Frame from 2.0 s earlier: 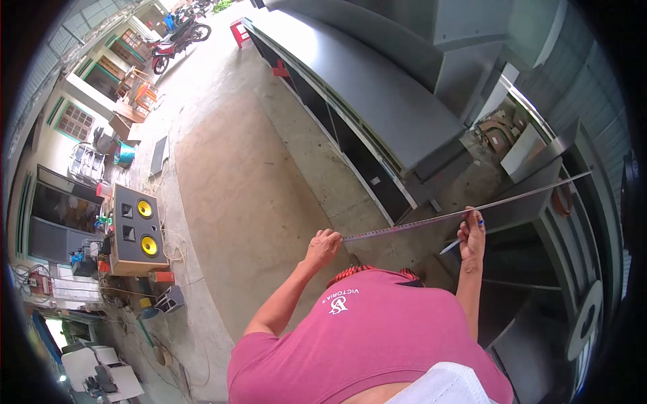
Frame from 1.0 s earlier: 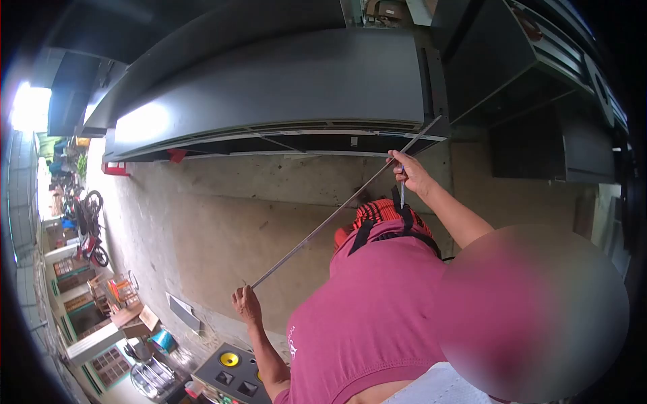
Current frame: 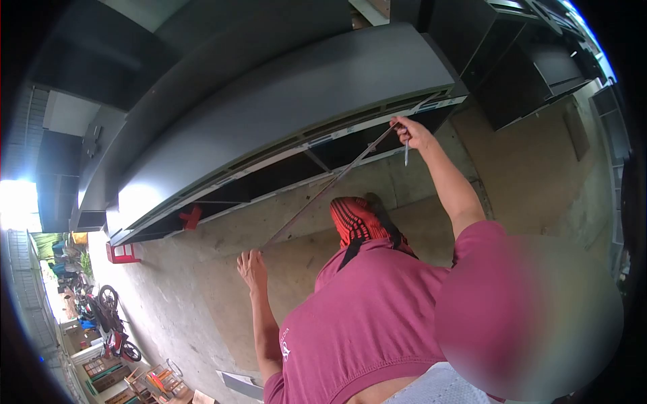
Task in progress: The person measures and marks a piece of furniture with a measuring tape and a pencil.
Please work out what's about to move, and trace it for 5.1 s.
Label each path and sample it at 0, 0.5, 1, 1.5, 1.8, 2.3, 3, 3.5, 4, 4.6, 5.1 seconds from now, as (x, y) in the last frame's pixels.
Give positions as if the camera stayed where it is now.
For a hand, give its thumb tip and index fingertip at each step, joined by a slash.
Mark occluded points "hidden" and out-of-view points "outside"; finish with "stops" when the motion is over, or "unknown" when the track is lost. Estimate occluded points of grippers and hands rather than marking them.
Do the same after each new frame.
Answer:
metal measuring tape: (339, 179) (331, 169) (327, 160) (325, 157) (331, 142) (331, 159) (354, 160) (355, 159) (353, 152) (345, 151) (322, 159)
white and blue marking pen: (406, 148) (413, 144) (405, 138) (402, 136) (424, 132) (410, 158) (414, 146) (413, 135) hidden hidden hidden
left hand: (259, 253)/(257, 252) (254, 223)/(253, 221) (251, 210)/(250, 209) (252, 203)/(250, 203) (248, 198)/(247, 197) (251, 201)/(251, 200) (262, 205)/(261, 203) (268, 216)/(269, 215) (265, 207)/(265, 205) (257, 210)/(258, 207) (247, 206)/(247, 205)
right hand: (398, 117)/(393, 120) (413, 112)/(409, 115) (409, 106)/(406, 110) (408, 103)/(406, 110) (434, 99)/(432, 106) (427, 132)/(426, 142) (428, 122)/(426, 120) (419, 113)/(427, 110) (433, 108)/(425, 107) (424, 107)/(416, 109) (438, 98)/(437, 100)

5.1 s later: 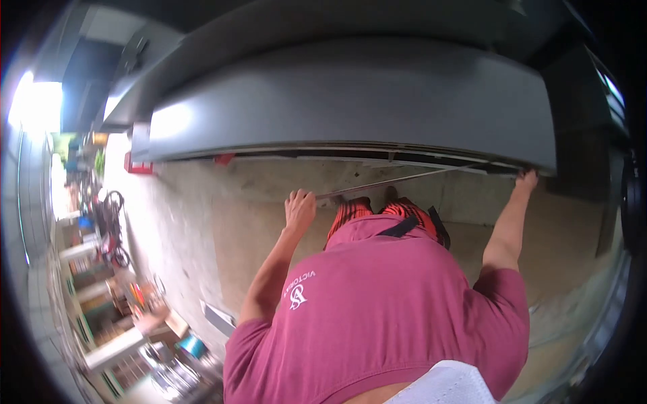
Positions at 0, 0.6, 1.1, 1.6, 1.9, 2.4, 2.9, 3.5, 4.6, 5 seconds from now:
metal measuring tape: (409, 178) (429, 183) (437, 187) (443, 181) (445, 180) (421, 173) (361, 164) (329, 156) (333, 154) (314, 152)
white and blue marking pen: hidden (490, 187) (504, 194) (503, 188) (515, 187) (508, 186) (511, 186) (519, 189) (518, 186) (491, 148)
left hand: (313, 200)/(312, 198) (317, 203)/(318, 199) (327, 196)/(327, 192) (328, 199)/(328, 194) (327, 197)/(327, 193) (320, 184)/(318, 180) (250, 172)/(250, 167) (219, 163)/(219, 160) stops
right hand: (532, 163)/(530, 163) (513, 169)/(510, 168) (531, 180)/(528, 178) (527, 170)/(525, 170) (532, 168)/(543, 172) (532, 166)/(538, 170) (535, 170)/(539, 172) (541, 171)/(536, 173) (542, 170)/(536, 173) (529, 153)/(515, 143)

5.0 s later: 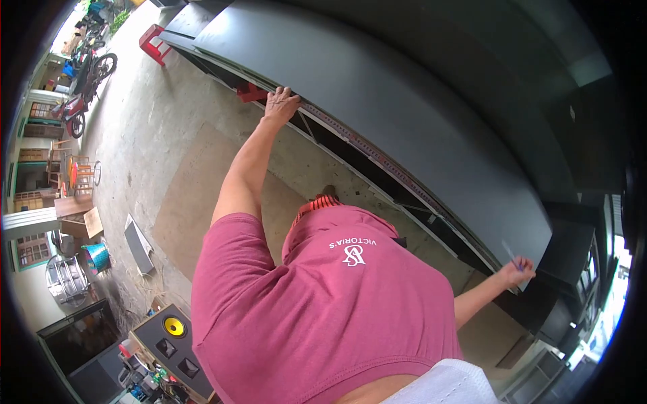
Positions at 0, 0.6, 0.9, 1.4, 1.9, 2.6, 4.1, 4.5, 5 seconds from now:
metal measuring tape: (399, 173) (343, 139) (336, 135) (335, 136) (280, 157) (216, 177) (191, 89) (193, 75) (198, 71)
white and blue marking pen: (514, 258) (305, 104) (300, 100) (376, 176) (362, 213) (244, 203) (191, 100) (181, 82) (191, 86)
left hand: (299, 106)/(297, 100) (296, 107)/(295, 102) (297, 107)/(295, 102) (290, 110)/(290, 106) (259, 145)/(260, 142) (176, 161)/(179, 158) (149, 82)/(151, 83) (159, 77)/(159, 78) (159, 73)/(159, 75)
right hand: (534, 275)/(528, 264) (298, 100)/(305, 101) (294, 98)/(301, 97) (389, 150)/(382, 163) (396, 220)/(384, 203) (271, 212)/(259, 195) (202, 83)/(205, 89) (189, 64)/(194, 71) (203, 76)/(216, 73)

